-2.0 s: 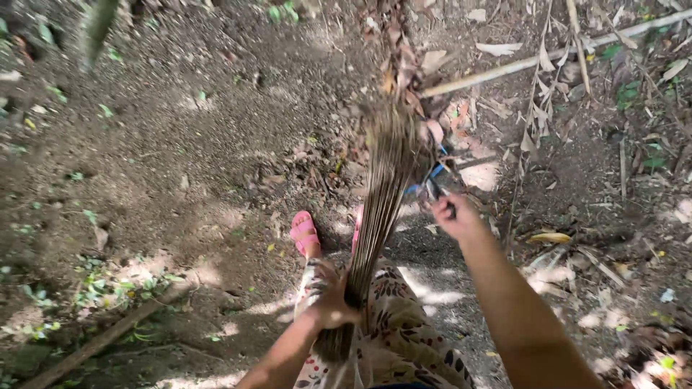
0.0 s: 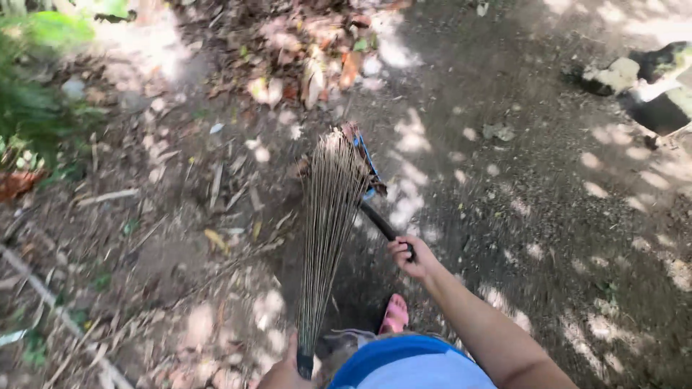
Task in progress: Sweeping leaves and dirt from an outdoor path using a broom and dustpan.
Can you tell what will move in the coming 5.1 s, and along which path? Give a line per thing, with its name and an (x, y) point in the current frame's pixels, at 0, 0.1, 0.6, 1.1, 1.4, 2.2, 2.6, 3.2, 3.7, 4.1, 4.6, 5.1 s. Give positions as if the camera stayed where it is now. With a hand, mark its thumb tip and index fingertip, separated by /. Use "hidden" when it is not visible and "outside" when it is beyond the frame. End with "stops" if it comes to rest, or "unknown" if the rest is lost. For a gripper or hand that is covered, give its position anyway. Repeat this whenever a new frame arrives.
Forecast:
stick broom: (322, 249) (335, 234) (328, 138) (320, 43) outside outside outside (325, 143) (450, 284) (403, 311) (306, 83) (360, 135)
blue dustpan with black handle: (365, 178) (381, 160) (412, 80) (396, 0) outside outside outside outside (407, 35) (427, 15) (477, 1) (515, 22)
left hand: (315, 387)/(286, 334) (321, 365)/(295, 312) unknown
right hand: (398, 238)/(398, 243) (409, 220)/(408, 224) (423, 135)/(423, 139) (412, 46)/(412, 48) (384, 3)/outside outside outside outside outside outside outside (555, 0)/outside

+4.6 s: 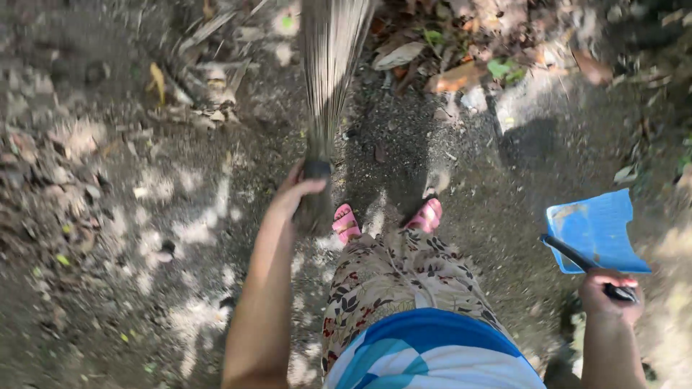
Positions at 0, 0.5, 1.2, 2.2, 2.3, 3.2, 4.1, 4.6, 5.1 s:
stick broom: (324, 108) (317, 213) (405, 180) (633, 200) (613, 217) outside outside outside outside
blue dustpan with black handle: (590, 236) (584, 277) (663, 240) (617, 304) (593, 310) outside outside outside outside
left hand: (320, 184)/(311, 159) (342, 203)/(343, 202) (419, 261)/(406, 250) (589, 225)/(573, 241) (581, 213)/(569, 232) outside outside outside outside
right hand: (635, 275)/(634, 283) (628, 319)/(629, 322) (661, 289)/(659, 296) (589, 340)/(586, 342) (570, 346)/(568, 346) outside outside/(686, 359) outside outside

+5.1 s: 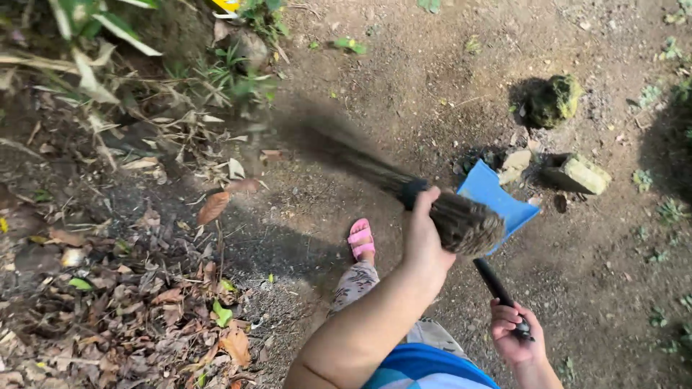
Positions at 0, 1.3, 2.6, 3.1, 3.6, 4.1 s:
stick broom: (384, 178) outside (409, 354) (499, 335) (571, 326) outside
blue dustpan with black handle: (498, 207) (443, 342) outside (513, 365) (528, 351) (677, 280)
left hand: (425, 188)/(428, 189) outside (406, 345)/(413, 354) (500, 326)/(495, 336) (557, 312)/(545, 330) (658, 158)/(654, 194)
right hand: (518, 304)/(503, 298) outside outside (485, 379)/(475, 378) (515, 372)/(510, 364) (609, 262)/(605, 257)

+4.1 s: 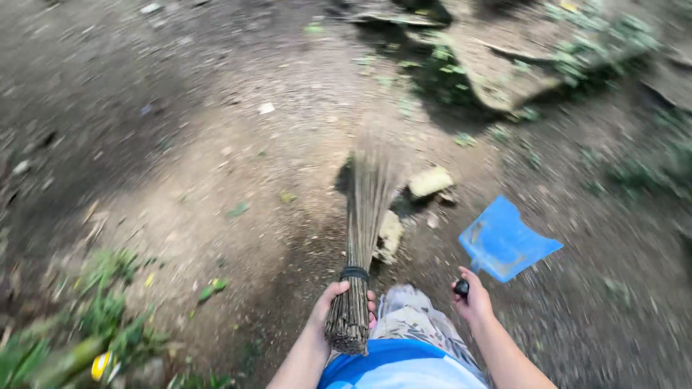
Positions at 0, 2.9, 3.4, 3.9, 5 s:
stick broom: (360, 249) hidden hidden hidden (194, 95)
blue dustpan with black handle: (503, 242) hidden hidden (220, 84) (214, 92)

